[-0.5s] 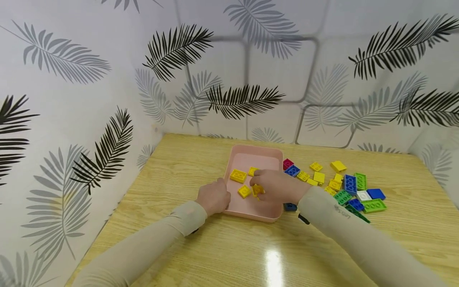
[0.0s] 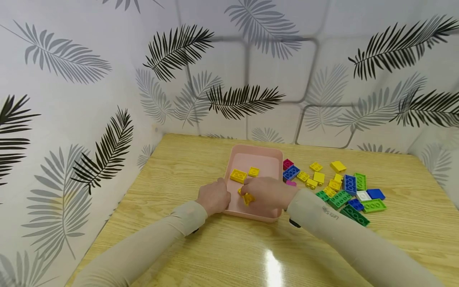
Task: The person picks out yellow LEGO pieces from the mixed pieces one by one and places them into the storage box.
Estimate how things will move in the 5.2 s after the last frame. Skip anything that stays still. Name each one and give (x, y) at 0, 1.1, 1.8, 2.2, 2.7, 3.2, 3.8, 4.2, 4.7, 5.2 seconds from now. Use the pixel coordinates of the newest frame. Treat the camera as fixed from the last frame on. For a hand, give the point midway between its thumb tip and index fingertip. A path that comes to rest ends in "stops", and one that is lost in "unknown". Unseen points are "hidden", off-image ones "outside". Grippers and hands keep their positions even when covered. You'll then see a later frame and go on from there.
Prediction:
flat yellow square LEGO plate: (247, 199) (244, 207) stops
small yellow LEGO brick: (311, 183) (311, 183) (311, 183) (311, 183) (311, 183) (312, 183) (310, 183) (307, 185) (301, 180) (278, 177)
right hand: (245, 198) (245, 200) (277, 188) (296, 186) (309, 184) (306, 181) (301, 184) (299, 186) (295, 180) (273, 177)

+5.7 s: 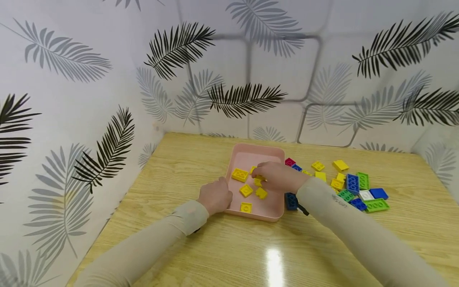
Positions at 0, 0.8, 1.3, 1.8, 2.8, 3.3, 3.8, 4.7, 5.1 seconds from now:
yellow square LEGO piece: (306, 173) (306, 173) (306, 173) (306, 173) (306, 173) (304, 174) (306, 174) (285, 173) (275, 179)
right hand: (255, 179) (248, 182) (256, 179) (288, 171) (299, 171) (297, 174) (301, 172) (278, 173) (270, 179)

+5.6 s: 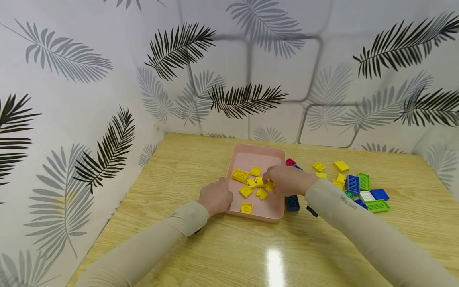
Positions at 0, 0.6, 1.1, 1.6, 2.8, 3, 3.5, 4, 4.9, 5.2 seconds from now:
yellow square LEGO piece: (318, 167) (318, 167) (318, 167) (318, 167) (318, 167) (316, 166) (315, 166) (313, 164) (311, 162) (300, 161)
right hand: (267, 186) (268, 188) (280, 178) (300, 170) (309, 167) (308, 167) (306, 168) (307, 170) (302, 164) (292, 163)

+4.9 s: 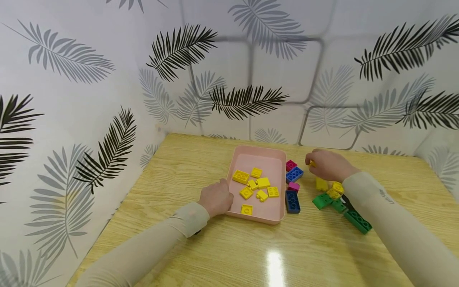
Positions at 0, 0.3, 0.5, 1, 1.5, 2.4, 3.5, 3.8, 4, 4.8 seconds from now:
yellow square LEGO piece: (312, 163) (301, 162) (290, 165) (274, 166) (272, 167) (272, 177) stops
yellow studded LEGO brick: (321, 184) (321, 184) (321, 184) (321, 184) (321, 184) (321, 184) (321, 184) (321, 184) (320, 180) (315, 174)
right hand: (303, 166) (292, 165) (283, 167) (269, 168) (267, 169) (286, 168) (313, 172) (308, 178) (307, 180) (301, 174)

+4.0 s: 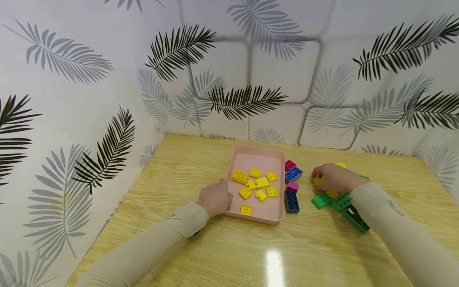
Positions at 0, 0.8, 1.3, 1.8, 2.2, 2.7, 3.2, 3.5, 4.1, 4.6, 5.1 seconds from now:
yellow studded LEGO brick: (318, 180) (313, 174) (294, 177) (278, 187) (271, 196) (268, 204) (271, 207) stops
right hand: (306, 180) (300, 174) (282, 177) (269, 187) (263, 196) (261, 205) (265, 200) (278, 191) (312, 172) (324, 167) (326, 166)

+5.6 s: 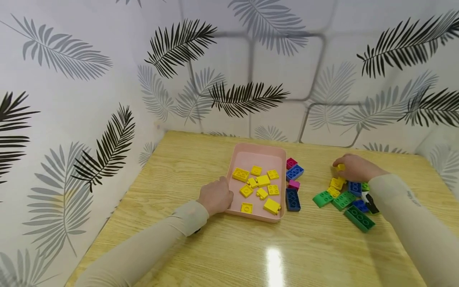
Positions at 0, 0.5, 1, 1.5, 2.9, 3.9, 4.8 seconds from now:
yellow studded LEGO brick: (340, 167) (337, 167) (330, 165) (309, 171) (259, 208) stops
right hand: (327, 168) (325, 168) (318, 166) (298, 172) (256, 208) (265, 204) (315, 183)

